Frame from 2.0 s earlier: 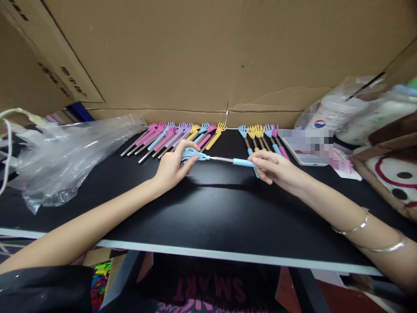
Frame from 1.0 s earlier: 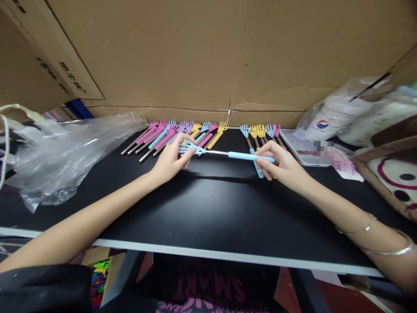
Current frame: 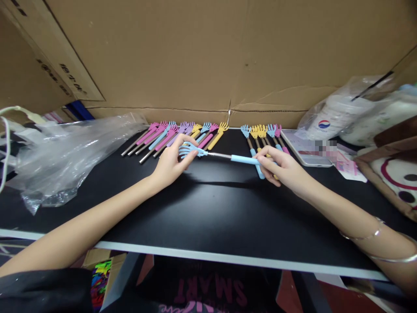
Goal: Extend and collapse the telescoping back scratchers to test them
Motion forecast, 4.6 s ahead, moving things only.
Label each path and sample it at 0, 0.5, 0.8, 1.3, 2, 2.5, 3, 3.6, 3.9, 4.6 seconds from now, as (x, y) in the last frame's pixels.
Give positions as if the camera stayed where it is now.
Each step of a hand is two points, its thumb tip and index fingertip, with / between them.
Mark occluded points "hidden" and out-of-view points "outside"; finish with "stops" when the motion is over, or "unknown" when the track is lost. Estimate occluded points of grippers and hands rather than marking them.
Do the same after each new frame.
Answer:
light blue telescoping back scratcher: (227, 156) (228, 159) (229, 159) (228, 159) (231, 159) (234, 155) (232, 161) (225, 167) (225, 169) (222, 170)
left hand: (196, 151)/(193, 147) (201, 155)/(198, 155) (201, 155)/(197, 154) (199, 154)/(196, 150) (203, 155)/(198, 154) (203, 159)/(201, 151) (199, 167)/(198, 156) (195, 170)/(199, 163) (196, 171)/(199, 165) (193, 172)/(194, 166)
right hand: (255, 156)/(258, 162) (253, 164)/(254, 161) (253, 167)/(256, 162) (252, 163)/(256, 165) (254, 165)/(259, 162) (257, 160)/(259, 157) (256, 164)/(254, 160) (250, 170)/(246, 167) (248, 172)/(244, 169) (256, 165)/(251, 165)

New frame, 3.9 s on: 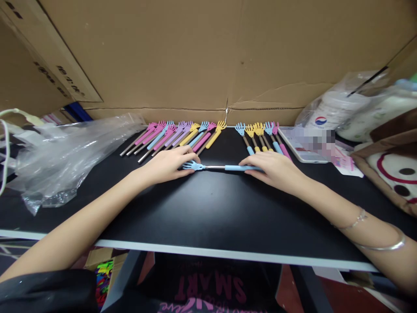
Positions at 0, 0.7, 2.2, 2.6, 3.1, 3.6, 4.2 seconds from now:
right hand: (246, 169)/(242, 167) (254, 163)/(249, 162) (249, 168)/(245, 166) (249, 169)/(244, 168) (248, 170)/(244, 168) (248, 170)/(243, 168) (251, 162)/(247, 163)

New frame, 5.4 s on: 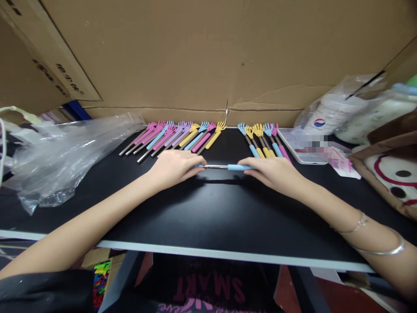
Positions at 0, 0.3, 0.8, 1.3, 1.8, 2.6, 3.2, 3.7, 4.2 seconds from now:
light blue telescoping back scratcher: (225, 167) (228, 157) (236, 165) (240, 167) (238, 165) (244, 160) (245, 150) (240, 156) (233, 169)
left hand: (204, 167)/(201, 165) (193, 159)/(189, 158) (191, 169)/(183, 176) (186, 173)/(183, 182) (185, 168)/(180, 176) (195, 165)/(187, 170) (175, 155)/(169, 160) (189, 157)/(190, 156) (212, 171)/(208, 168)
right hand: (246, 169)/(240, 166) (262, 159)/(258, 161) (291, 168)/(287, 178) (303, 168)/(291, 174) unknown

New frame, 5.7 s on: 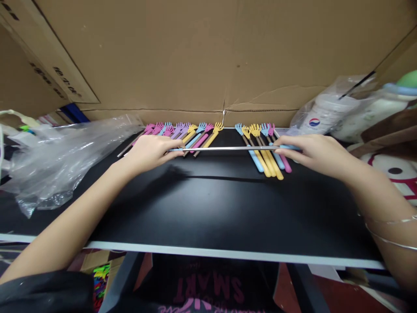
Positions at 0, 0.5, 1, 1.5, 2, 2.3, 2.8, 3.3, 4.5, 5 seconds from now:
light blue telescoping back scratcher: (236, 148) (232, 148) (230, 165) (231, 169) (232, 152) (231, 171) (236, 154) (238, 150) (235, 148) (244, 146)
left hand: (182, 152)/(178, 150) (175, 147)/(174, 147) (202, 166)/(198, 164) (207, 171)/(202, 168) (190, 158)/(187, 155) (211, 175)/(204, 171) (186, 157)/(181, 155) (175, 150)/(174, 149) (185, 153)/(180, 150) (178, 147)/(172, 147)
right hand: (277, 150)/(277, 151) (274, 151)/(277, 154) (246, 169)/(246, 166) (247, 171)/(249, 169) (261, 159)/(265, 161) (241, 176)/(244, 173) (272, 158)/(279, 164) (284, 155)/(289, 162) (276, 153)/(281, 155) (294, 153)/(294, 150)

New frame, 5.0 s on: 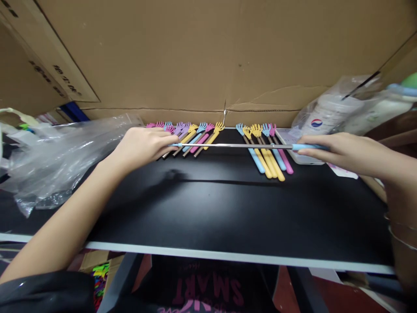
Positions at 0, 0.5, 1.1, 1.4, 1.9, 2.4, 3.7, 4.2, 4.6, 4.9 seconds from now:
light blue telescoping back scratcher: (245, 146) (232, 163) (231, 173) (229, 167) (235, 153) (243, 152) (235, 156) (231, 162) (231, 171) (231, 171)
left hand: (178, 147)/(172, 147) (192, 163)/(184, 161) (210, 176)/(199, 172) (206, 167)/(204, 164) (194, 159)/(191, 153) (178, 155)/(179, 147) (177, 157)/(176, 159) (202, 166)/(200, 164) (209, 172)/(206, 170) (210, 173)/(207, 170)
right hand: (296, 154)/(296, 151) (260, 165)/(265, 165) (240, 176)/(244, 173) (244, 171)/(243, 167) (267, 158)/(264, 154) (296, 158)/(289, 159) unknown

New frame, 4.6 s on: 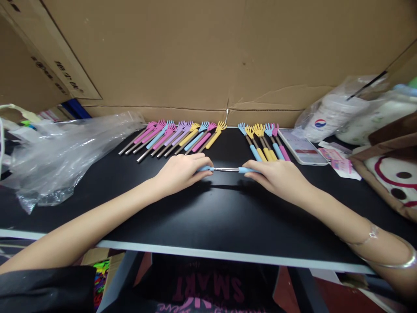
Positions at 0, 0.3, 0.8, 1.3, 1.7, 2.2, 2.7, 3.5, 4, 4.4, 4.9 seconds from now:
light blue telescoping back scratcher: (233, 170) (233, 171) (232, 171) (237, 145) (240, 144) (245, 152) (238, 161) (242, 150) (239, 151) (232, 172) (237, 165)
left hand: (211, 172)/(207, 170) (212, 172)/(208, 170) (212, 173)/(207, 168) (186, 147)/(181, 140) (184, 147)/(182, 140) (177, 150)/(174, 147) (197, 162)/(195, 159) (180, 152)/(176, 150) (186, 156)/(182, 152) (206, 175)/(201, 172) (194, 167)/(189, 164)
right hand: (245, 173)/(246, 171) (246, 175)/(248, 171) (245, 175)/(247, 171) (280, 150)/(282, 148) (287, 149)/(291, 146) (307, 161)/(298, 164) (270, 165)/(273, 170) (298, 159)/(293, 163) (282, 157)/(280, 158) (248, 178)/(248, 175) (270, 170)/(269, 174)

